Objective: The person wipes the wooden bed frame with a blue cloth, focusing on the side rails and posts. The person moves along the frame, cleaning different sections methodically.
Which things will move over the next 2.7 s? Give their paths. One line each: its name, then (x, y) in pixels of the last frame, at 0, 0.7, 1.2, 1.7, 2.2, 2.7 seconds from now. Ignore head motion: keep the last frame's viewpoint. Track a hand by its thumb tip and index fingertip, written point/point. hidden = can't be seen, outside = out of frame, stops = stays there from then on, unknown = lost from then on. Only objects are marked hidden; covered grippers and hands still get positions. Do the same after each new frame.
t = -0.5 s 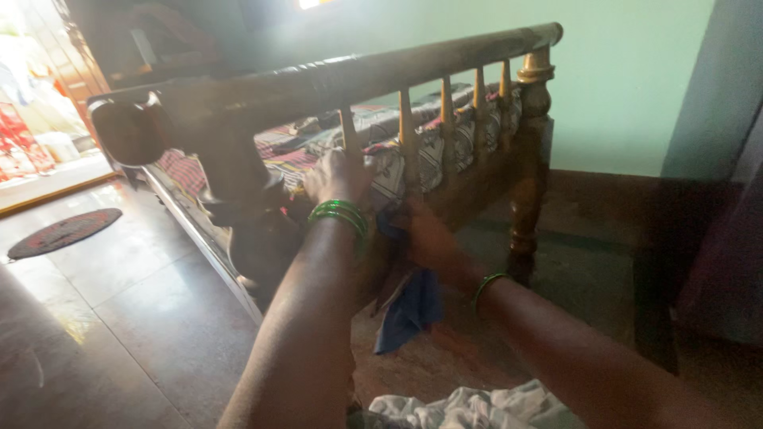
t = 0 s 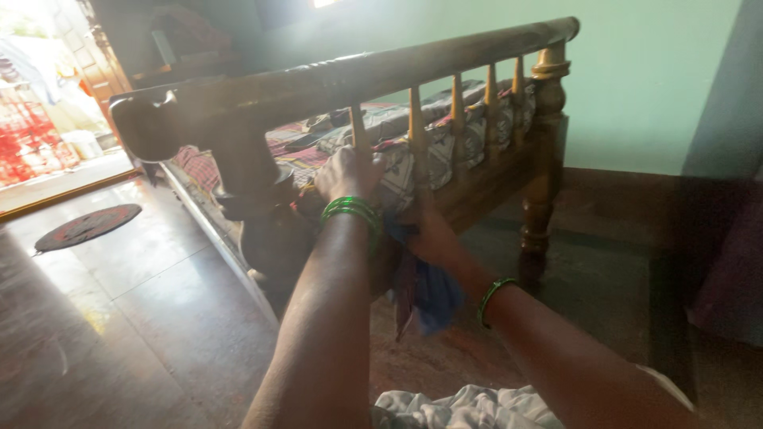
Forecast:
blue cloth: (427, 290) (435, 329) (411, 329) (399, 336) (397, 347) (398, 345)
right hand: (409, 235)/(400, 218) (386, 257)/(383, 242) (362, 264)/(361, 244) (363, 273)/(363, 253) (351, 293)/(349, 274) (347, 299)/(346, 283)

